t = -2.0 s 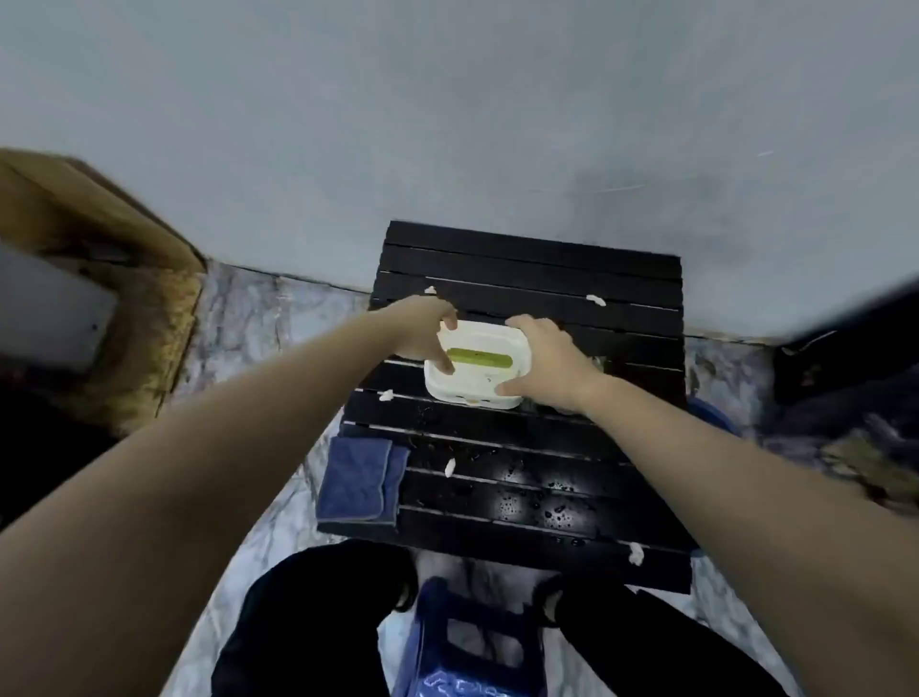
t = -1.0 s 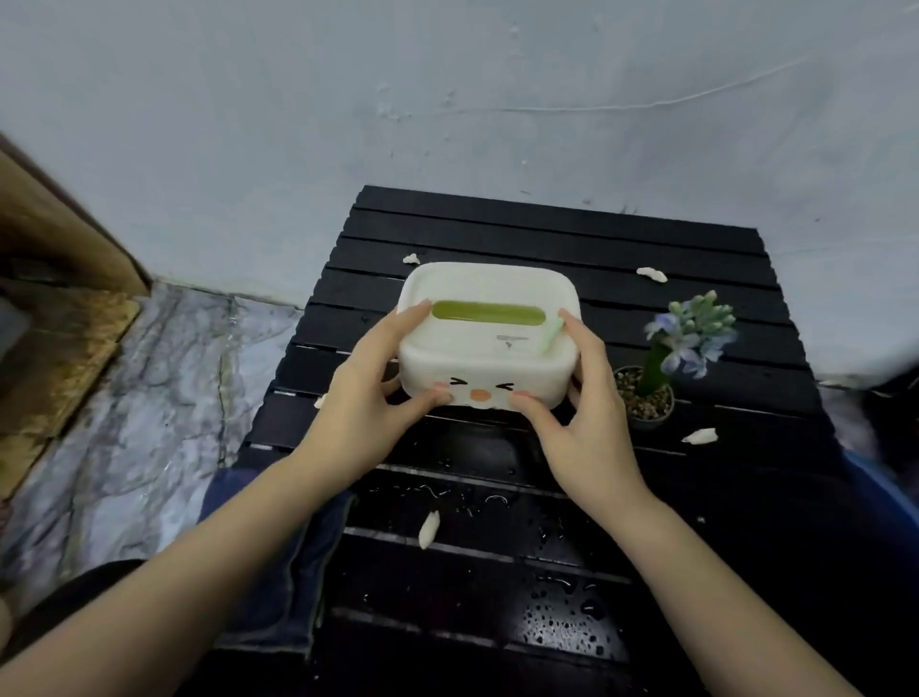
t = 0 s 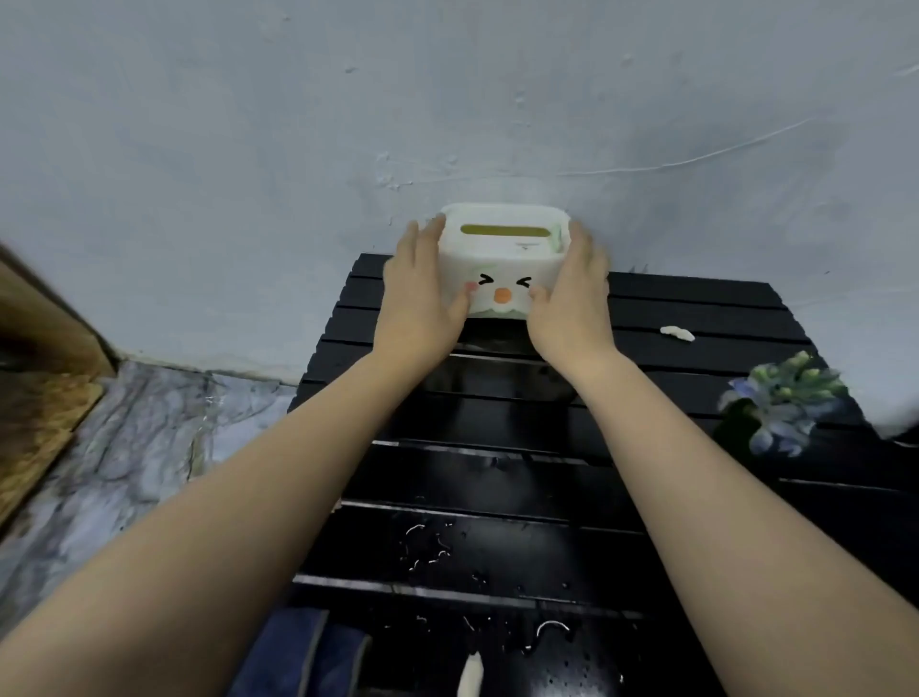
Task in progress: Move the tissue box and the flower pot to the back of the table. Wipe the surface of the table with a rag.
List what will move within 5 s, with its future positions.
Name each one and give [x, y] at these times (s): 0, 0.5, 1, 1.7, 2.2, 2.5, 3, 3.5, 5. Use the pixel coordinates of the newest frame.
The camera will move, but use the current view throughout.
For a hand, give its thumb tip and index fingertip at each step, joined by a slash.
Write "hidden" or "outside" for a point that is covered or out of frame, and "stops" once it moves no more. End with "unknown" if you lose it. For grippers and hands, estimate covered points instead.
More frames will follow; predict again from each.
small gray pot with blue flower: [761, 424] [761, 424] [708, 406] [624, 242] stops
blue rag: [302, 655] [302, 655] [302, 655] [302, 655] [302, 655] [302, 655] outside outside [431, 450]
left hand: [471, 284]/[442, 222] [542, 403]/[545, 363] [599, 426]/[585, 374] [589, 411]/[563, 361] [551, 436]/[527, 390] outside/[270, 589] outside/[362, 620] [434, 607]/[496, 634] [398, 371]/[436, 364]
right hand: [543, 294]/[570, 219] [637, 524]/[624, 491] [655, 467]/[649, 418] [587, 301]/[585, 257] [601, 472]/[617, 398] outside/[673, 622] outside/[684, 649] outside/[693, 644] outside/[706, 621]

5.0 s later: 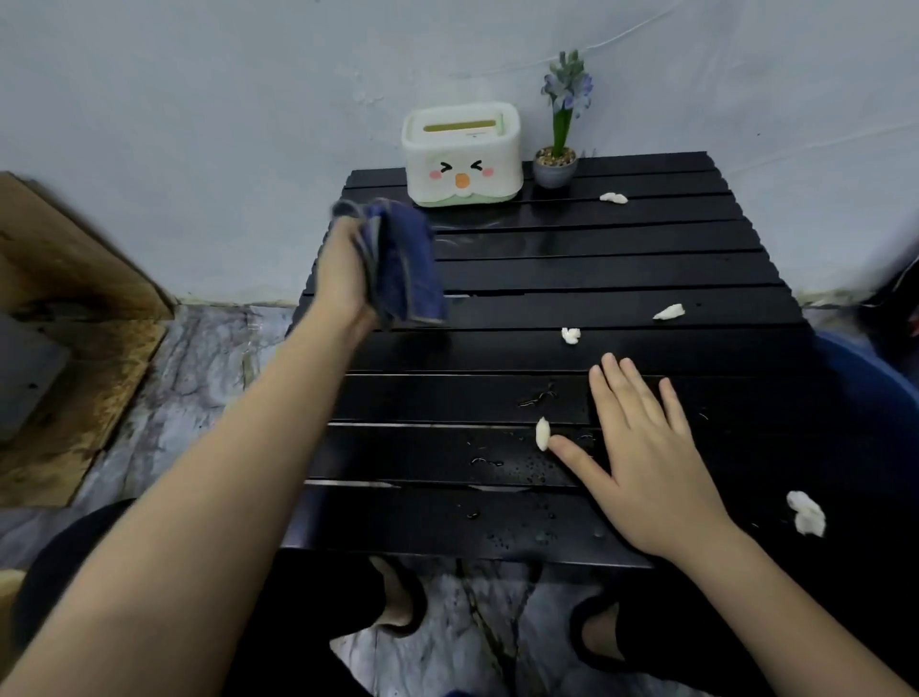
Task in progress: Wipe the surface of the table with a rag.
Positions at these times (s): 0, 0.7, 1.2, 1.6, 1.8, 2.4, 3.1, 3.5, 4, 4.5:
blue rag: [396, 262] [496, 270] [496, 227] [359, 458] [368, 451] [555, 374] [481, 340] [652, 335] [852, 302] [474, 385]
white tissue scrap: [570, 335] [570, 335] [570, 335] [570, 335] [570, 335] [570, 335] [570, 335] [679, 327] hidden hidden
left hand: [370, 212]/[398, 211] [518, 271]/[520, 228] [504, 224]/[512, 216] [376, 470]/[405, 441] [409, 446]/[396, 376] [649, 404]/[647, 352] [512, 342]/[486, 291] [678, 339]/[670, 293] [884, 292]/[866, 297] [501, 393]/[524, 340]
right hand: [560, 437]/[598, 367] [555, 435]/[597, 370] [560, 434]/[599, 368] [591, 502]/[650, 393] [595, 504]/[656, 397] [594, 494]/[665, 395] [807, 545]/[918, 434] [800, 547]/[909, 439] [793, 547]/[906, 439] [802, 557]/[907, 450]

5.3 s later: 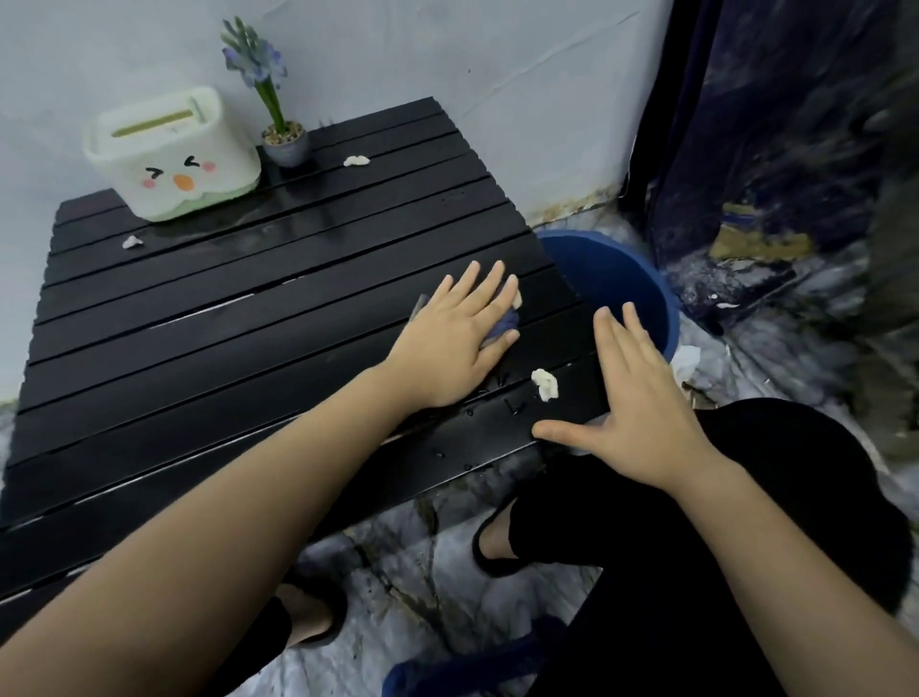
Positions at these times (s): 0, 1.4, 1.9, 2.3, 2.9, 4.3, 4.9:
blue rag: [488, 322] [396, 436] [519, 330] [559, 256] [401, 425] [189, 306] [447, 216]
white tissue scrap: [544, 384] [544, 384] [596, 327] hidden hidden hidden hidden
left hand: [512, 333]/[508, 280] [468, 455]/[463, 379] [582, 327]/[556, 277] [613, 215]/[587, 250] [447, 450]/[445, 377] [210, 278]/[152, 271] [471, 199]/[448, 172]
right hand: [536, 423]/[602, 309] [553, 433]/[607, 315] [554, 432]/[608, 311] [549, 434]/[607, 308] [550, 446]/[605, 309] [438, 347]/[470, 267] [434, 344]/[471, 279]

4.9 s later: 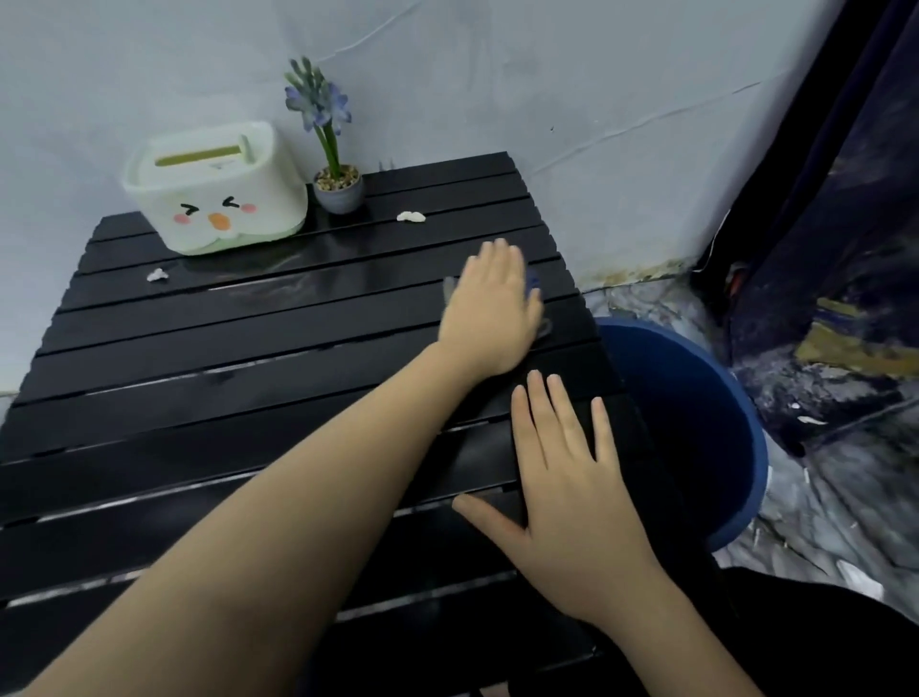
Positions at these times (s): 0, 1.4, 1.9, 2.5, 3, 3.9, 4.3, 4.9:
blue rag: [503, 299] [438, 533] [172, 582] [534, 408] [421, 350] [558, 330] [288, 266] [276, 282]
left hand: [535, 287]/[512, 248] [444, 544]/[455, 481] [158, 575]/[138, 518] [569, 418]/[547, 351] [424, 345]/[423, 308] [552, 319]/[568, 340] [287, 252]/[298, 287] [293, 285]/[253, 250]
right hand: [461, 489]/[520, 393] [516, 463]/[532, 396] [590, 513]/[627, 434] [594, 516]/[647, 438] [593, 514]/[645, 434] [583, 504]/[637, 425] [394, 337]/[422, 274] [316, 209]/[310, 172]

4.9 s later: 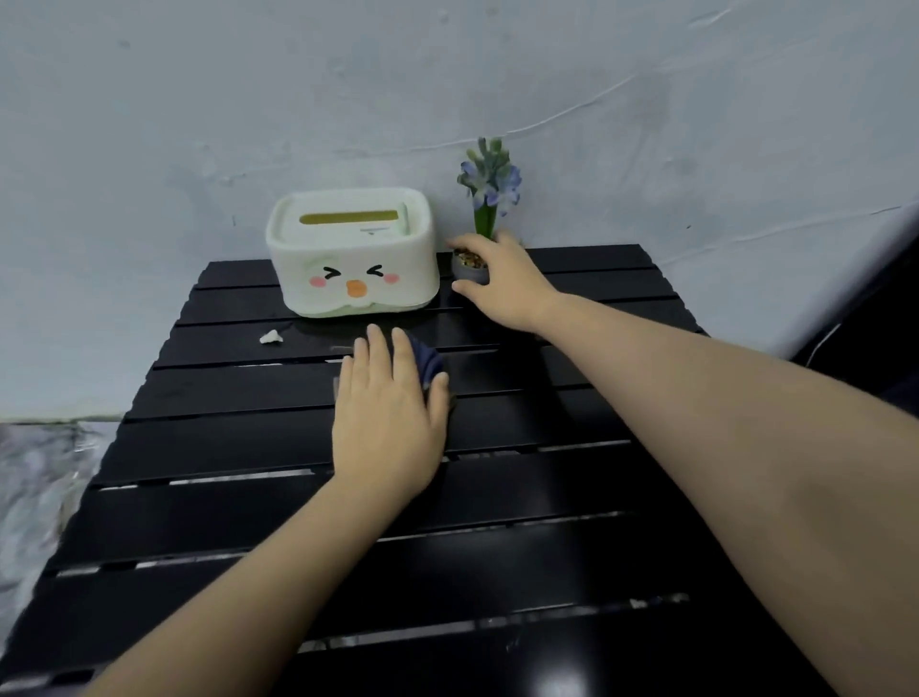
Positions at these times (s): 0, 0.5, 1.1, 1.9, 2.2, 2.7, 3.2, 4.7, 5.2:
small gray pot with blue flower: [482, 220] [627, 155] [695, 166] [699, 170] [730, 166] [715, 157] [684, 179] [561, 210] [568, 210]
blue rag: [416, 365] [530, 294] [645, 333] [582, 273] [702, 362] [609, 310] [653, 384] [482, 325] [521, 381]
white tissue scrap: [552, 307] [552, 307] [645, 358] [595, 292] [707, 376] [618, 335] [667, 412] [680, 428] [680, 428]
left hand: [440, 373]/[393, 326] [537, 305]/[513, 276] [637, 338]/[657, 311] [591, 264]/[573, 279] [713, 336]/[707, 347] [621, 279]/[619, 282] [650, 377]/[660, 353] [480, 324]/[492, 302] [544, 387]/[528, 334]
right hand: [457, 286]/[451, 247] [581, 240]/[577, 194] [641, 242]/[641, 196] [648, 242]/[646, 199] [674, 235]/[675, 192] [662, 234]/[660, 188] [636, 251]/[633, 208] [533, 286]/[524, 241] [793, 549]/[816, 442]

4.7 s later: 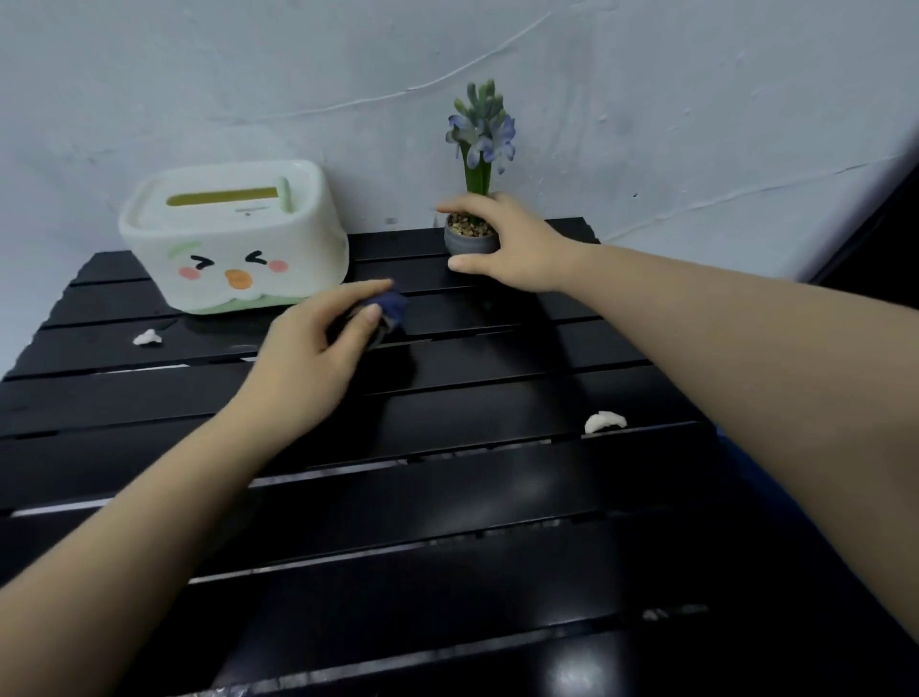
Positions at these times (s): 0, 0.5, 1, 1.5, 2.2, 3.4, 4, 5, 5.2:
white tissue box with cartoon face: [234, 236] [234, 236] [234, 236] [234, 236] [234, 236] [270, 223] [228, 104] [238, 88] [243, 153]
blue rag: [379, 313] [426, 377] [765, 433] [564, 529] outside [114, 321] [114, 273] [301, 247] [114, 274]
white tissue scrap: [146, 338] [146, 338] [146, 338] [146, 338] [146, 338] [197, 331] [266, 413] stops
left hand: [374, 313]/[392, 286] [449, 382]/[437, 321] [775, 425]/[758, 427] [570, 534]/[575, 471] outside [181, 295]/[193, 303] [106, 271]/[117, 269] [289, 255]/[309, 237] [109, 287]/[119, 276]
right hand: [452, 265]/[442, 215] [703, 572]/[747, 436] [713, 655]/[786, 514] [746, 631]/[770, 520] [580, 651]/[596, 519] [255, 259]/[313, 172] [192, 151]/[299, 54] [233, 138]/[317, 45] [243, 193]/[310, 112]

